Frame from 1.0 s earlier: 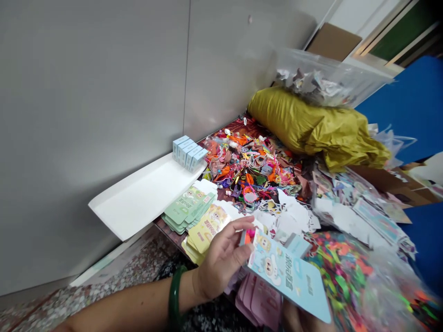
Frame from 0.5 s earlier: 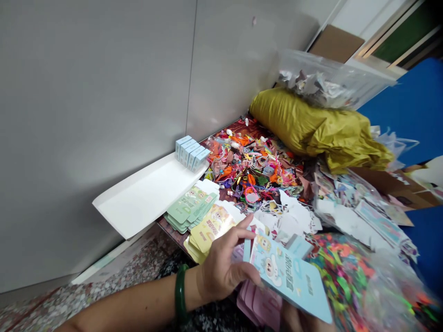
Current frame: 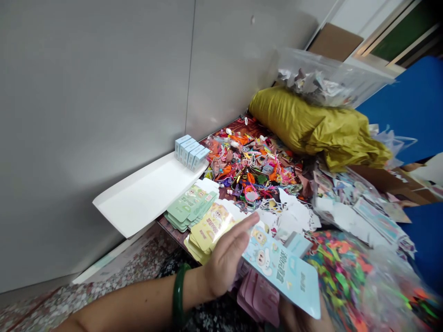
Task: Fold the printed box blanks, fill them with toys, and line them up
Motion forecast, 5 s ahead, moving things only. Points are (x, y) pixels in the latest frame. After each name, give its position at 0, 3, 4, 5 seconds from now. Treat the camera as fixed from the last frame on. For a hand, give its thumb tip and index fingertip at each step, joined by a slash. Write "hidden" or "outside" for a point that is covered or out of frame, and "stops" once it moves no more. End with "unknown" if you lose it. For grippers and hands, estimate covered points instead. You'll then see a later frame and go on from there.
light blue printed box: (280, 266) (268, 253) (261, 252) (262, 272)
left hand: (248, 237)/(257, 217) (235, 215)/(260, 230) (238, 221)/(257, 227) (258, 290)/(262, 267)

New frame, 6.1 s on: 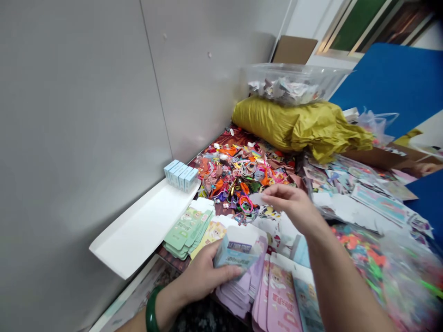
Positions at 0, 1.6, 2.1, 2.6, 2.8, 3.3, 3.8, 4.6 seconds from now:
light blue printed box: (237, 258) (250, 263) (274, 303) (292, 317) (301, 322) (306, 303) (311, 296) (313, 308)
thin dark blue toy: hidden (288, 172) (341, 323) outside outside hidden hidden hidden
left hand: (244, 272)/(244, 252) (257, 286)/(255, 258) (270, 311)/(274, 289) outside/(291, 305) outside/(297, 308) (303, 325)/(295, 288) (294, 297)/(293, 262) (300, 315)/(297, 295)
right hand: (261, 198)/(261, 201) (287, 172)/(287, 171) (356, 330)/(357, 315) outside outside (341, 310)/(325, 293) (318, 292)/(309, 289) (315, 311)/(306, 301)

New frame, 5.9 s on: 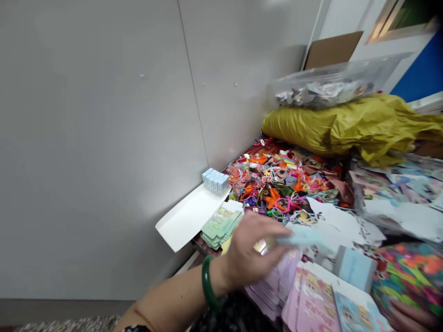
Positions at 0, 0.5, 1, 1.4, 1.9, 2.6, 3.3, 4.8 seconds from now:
light blue printed box: (298, 240) (223, 181) (221, 178) (227, 183) stops
pink printed box: (317, 300) (317, 300) (317, 300) (317, 300) (317, 300) (353, 323) (369, 324) (312, 319)
flat light blue box blank: (356, 314) (356, 314) (356, 314) (356, 314) outside outside outside outside
left hand: (288, 246)/(290, 235) (229, 186)/(227, 182) (231, 190)/(229, 180) (311, 299)/(311, 289) (328, 327)/(328, 290) (327, 319)/(325, 281) (335, 300)/(315, 257) (309, 269)/(299, 262)

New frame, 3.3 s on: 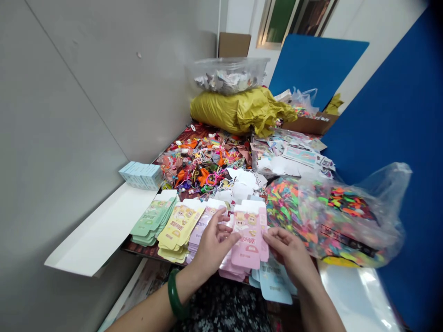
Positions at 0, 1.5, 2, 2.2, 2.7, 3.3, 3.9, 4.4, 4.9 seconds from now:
pink printed box: (246, 238) (222, 255) (216, 264) (216, 256) (222, 246) (220, 252) (214, 221) (222, 225) (229, 243)
blue and grey insert card: hidden hidden hidden hidden hidden hidden (253, 206) (251, 197) (239, 237)
left hand: (240, 235)/(231, 213) (223, 223)/(219, 221) (227, 233)/(218, 221) (228, 271)/(238, 253) (233, 272)/(242, 254) (223, 224)/(235, 235) (215, 228)/(216, 213) (221, 230)/(224, 211) (228, 247)/(233, 228)
right hand: (261, 234)/(266, 243) (234, 239)/(237, 224) (233, 242)/(233, 235) (238, 233)/(238, 220) (236, 233)/(232, 233) (236, 228)/(230, 222) (255, 201)/(252, 198) (268, 190)/(268, 193) (254, 185)/(251, 186)

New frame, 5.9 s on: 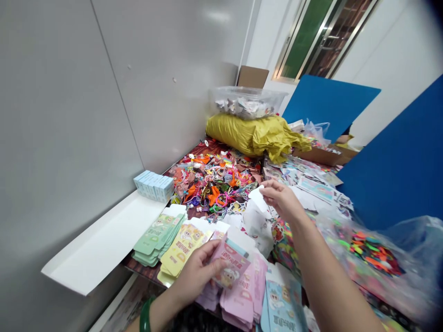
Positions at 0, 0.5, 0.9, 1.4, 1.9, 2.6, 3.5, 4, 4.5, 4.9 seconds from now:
pink printed box: (230, 263) (240, 259) (236, 255) (244, 261) (240, 262) (240, 262) (219, 255) (204, 248) (197, 237) (210, 248)
blue and grey insert card: (237, 249) (238, 246) (240, 243) (248, 248) (245, 249) (245, 248) hidden hidden hidden hidden
white die-cut sticker: (258, 198) (246, 234) hidden hidden hidden hidden hidden hidden hidden hidden
dark brown flat toy: hidden hidden hidden hidden hidden hidden hidden (208, 192) (211, 183) (215, 227)
left hand: (229, 261)/(230, 245) (238, 258)/(237, 239) (236, 254)/(230, 239) (245, 258)/(238, 243) (241, 258)/(234, 243) (240, 257)/(237, 243) (217, 257)/(220, 243) (201, 251)/(205, 238) (195, 237)/(198, 228) (209, 248)/(211, 235)
right hand: (258, 189)/(261, 188) (256, 240)/(253, 239) (353, 241)/(352, 245) (359, 245)/(364, 253) (359, 241)/(365, 249) (363, 228)/(361, 228) (227, 206)/(227, 211) (208, 192)/(208, 189) (222, 171)/(228, 172) (223, 214)/(227, 209)

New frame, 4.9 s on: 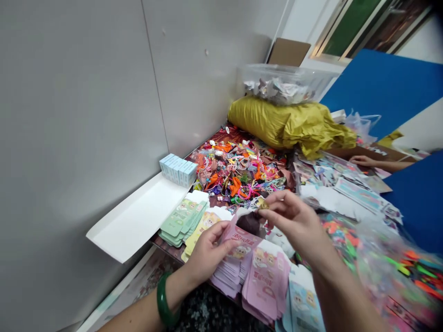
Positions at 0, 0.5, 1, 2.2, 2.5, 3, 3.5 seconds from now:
pink printed box: (240, 242) (254, 246) (254, 248) (254, 254) (252, 250) (255, 250) (256, 249)
dark brown flat toy: (251, 223) (253, 235) (254, 246) hidden hidden hidden hidden
left hand: (240, 241)/(240, 228) (253, 255)/(257, 241) (249, 254)/(250, 239) (255, 260)/(256, 250) (253, 252)/(254, 249) (252, 250)/(255, 248) (254, 246)/(255, 248)
right hand: (261, 211)/(265, 206) (258, 263)/(243, 254) (275, 251)/(269, 246) (261, 259)/(259, 254) (263, 254)/(259, 251) (265, 255)/(260, 252) (267, 253)/(261, 249)

